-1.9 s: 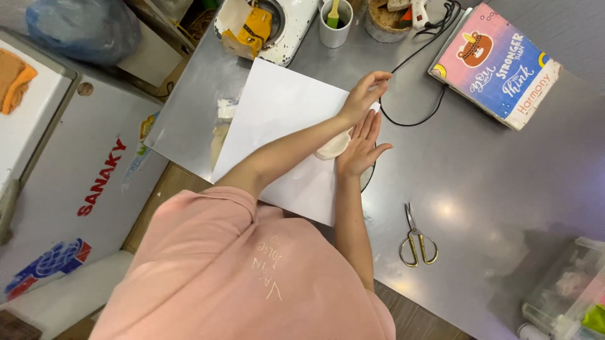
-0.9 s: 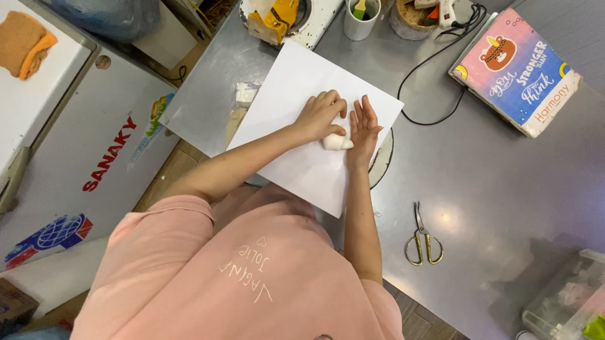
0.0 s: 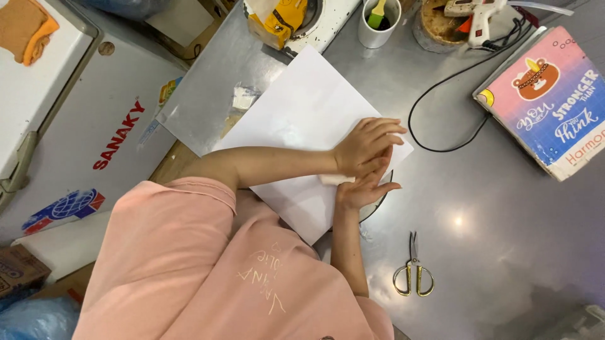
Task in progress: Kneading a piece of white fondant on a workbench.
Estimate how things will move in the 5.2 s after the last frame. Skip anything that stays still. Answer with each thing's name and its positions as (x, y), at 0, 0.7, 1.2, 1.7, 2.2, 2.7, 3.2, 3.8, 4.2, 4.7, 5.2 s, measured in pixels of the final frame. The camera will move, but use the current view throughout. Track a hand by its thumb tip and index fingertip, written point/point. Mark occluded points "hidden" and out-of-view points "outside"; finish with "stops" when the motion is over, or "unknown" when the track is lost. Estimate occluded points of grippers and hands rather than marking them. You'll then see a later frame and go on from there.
white fondant lump: (337, 178) (348, 166) (337, 178) (342, 179) (346, 180) (355, 165) (347, 173) (338, 181) (339, 168) (323, 177) (307, 187)
white square cake board: (311, 144) (315, 150) (318, 153) (319, 145) (311, 153) (311, 154) (308, 155) (319, 155) (310, 159) (311, 160) (314, 169)
left hand: (392, 166)/(401, 148) (333, 181)/(340, 166) (337, 176)/(336, 139) (398, 196)/(417, 160) (395, 137)/(413, 122) (351, 168)/(363, 139) (350, 178)/(365, 150) (389, 131)/(401, 127) (339, 183)/(330, 153) (315, 128)/(313, 105) (353, 155)/(360, 119)
right hand: (401, 185)/(392, 146) (411, 178)/(400, 138) (384, 176)/(370, 130) (397, 165)/(388, 131) (385, 192)/(394, 144) (395, 171)/(397, 134) (368, 182)/(353, 142) (376, 199)/(388, 166) (381, 188)/(381, 151) (306, 132)/(324, 104) (308, 141)/(336, 121)

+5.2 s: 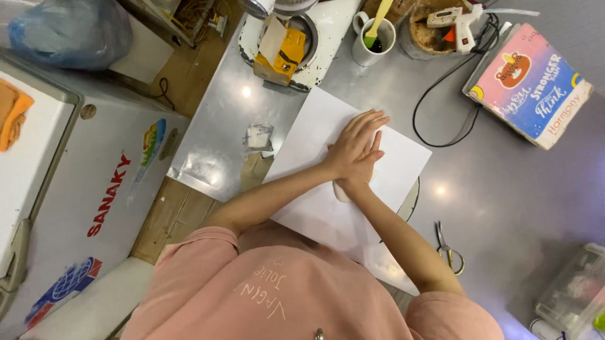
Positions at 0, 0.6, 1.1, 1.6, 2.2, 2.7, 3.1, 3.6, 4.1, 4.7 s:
white fondant lump: (342, 191) (358, 173) (362, 175) (366, 177) (372, 199) (375, 182) (377, 170) (378, 175) (385, 180) (394, 187)
white square cake board: (344, 173) (340, 164) (342, 163) (344, 157) (346, 173) (352, 159) (352, 158) (342, 172) (358, 167) (358, 154)
left hand: (384, 153)/(386, 119) (350, 194)/(366, 156) (396, 205)/(422, 179) (423, 172)/(427, 149) (406, 169)/(411, 136) (427, 171)/(423, 144) (395, 113)/(407, 112) (380, 191)/(386, 151) (438, 193)/(456, 165) (438, 137)/(429, 104)
right hand: (328, 147)/(353, 123) (407, 158)/(391, 142) (429, 166)/(402, 139) (434, 176)/(403, 143) (435, 184)/(405, 148) (444, 181)/(415, 144) (448, 175)/(424, 139) (440, 180)/(417, 146) (454, 180)/(424, 141) (456, 187)/(434, 146)

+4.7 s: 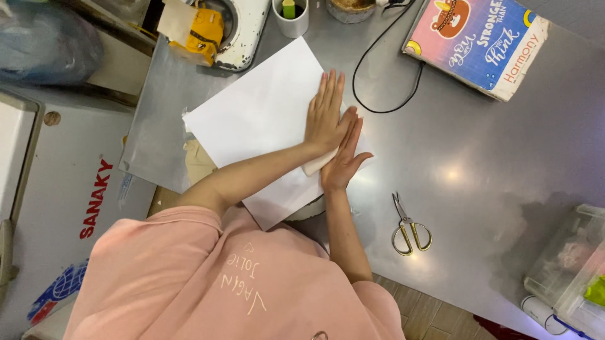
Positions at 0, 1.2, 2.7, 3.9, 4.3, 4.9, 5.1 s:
white fondant lump: (320, 163) (282, 178) hidden hidden hidden hidden hidden
printed cake photo sheet: hidden hidden hidden hidden (289, 22) outside outside
left hand: (355, 107)/(340, 74) (301, 135)/(306, 107) outside (257, 26)/(264, 26) (272, 24)/(278, 23) outside outside
right hand: (375, 155)/(359, 118) (325, 143)/(313, 110) unknown

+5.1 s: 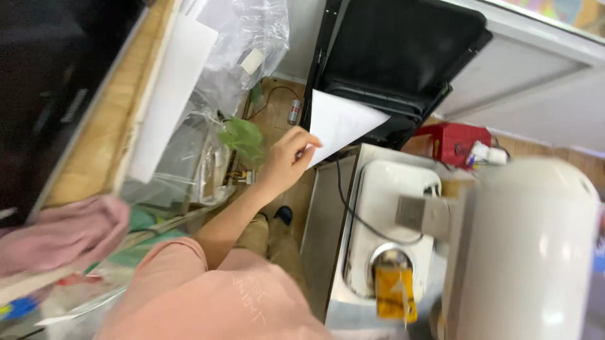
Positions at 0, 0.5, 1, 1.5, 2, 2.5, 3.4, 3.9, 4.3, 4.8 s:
printed cake photo sheet: (338, 123) outside outside outside outside outside outside stops
left hand: (314, 147)/(318, 145) outside outside outside outside outside outside outside outside outside
right hand: (381, 322)/(390, 296) outside outside outside outside outside outside outside outside outside

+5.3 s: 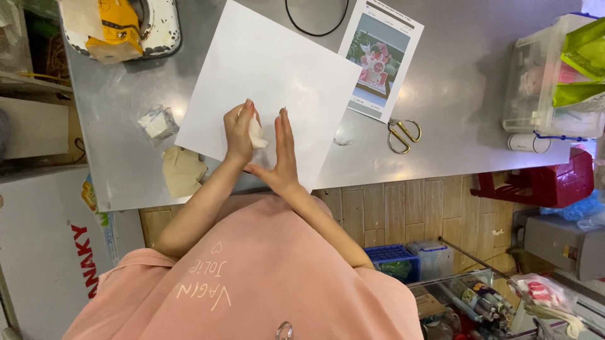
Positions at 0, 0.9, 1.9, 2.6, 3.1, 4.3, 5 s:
white fondant lump: (255, 132) (333, 131) (302, 150) (315, 131) (243, 148) (302, 168) (280, 130)
left hand: (252, 105)/(257, 126) (313, 152)/(301, 122) (314, 165)/(308, 134) (287, 149)/(287, 132) (226, 112)/(236, 93) (297, 187)/(298, 133) (277, 127)/(286, 123)
right hand: (245, 164)/(279, 118) (359, 106)/(334, 123) (311, 164)/(278, 114) (331, 100)/(321, 110) (254, 174)/(272, 138) (348, 123)/(321, 149) (295, 128)/(272, 126)

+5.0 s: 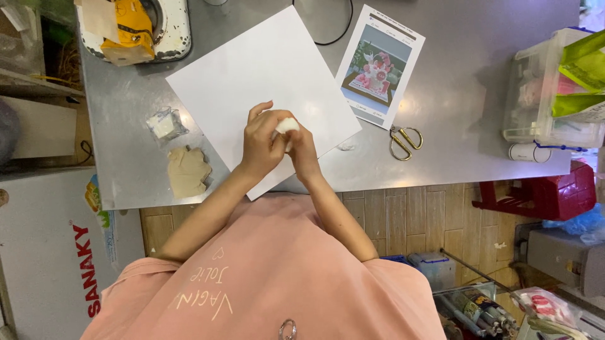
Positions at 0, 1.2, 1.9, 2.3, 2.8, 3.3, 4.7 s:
white fondant lump: (286, 128) (275, 116) (265, 128) (274, 137) (278, 144) (281, 120) (294, 143)
left hand: (283, 127)/(292, 122) (283, 115)/(275, 93) (258, 102)/(259, 119) (269, 121)/(287, 101) (262, 110)/(282, 130) (281, 128)/(275, 113) (291, 148)/(295, 149)
right hand: (300, 128)/(277, 129) (262, 137)/(272, 117) (272, 142)/(279, 139) (293, 135)/(301, 91) (256, 175)/(287, 111) (275, 135)/(282, 110) (281, 138)/(287, 121)

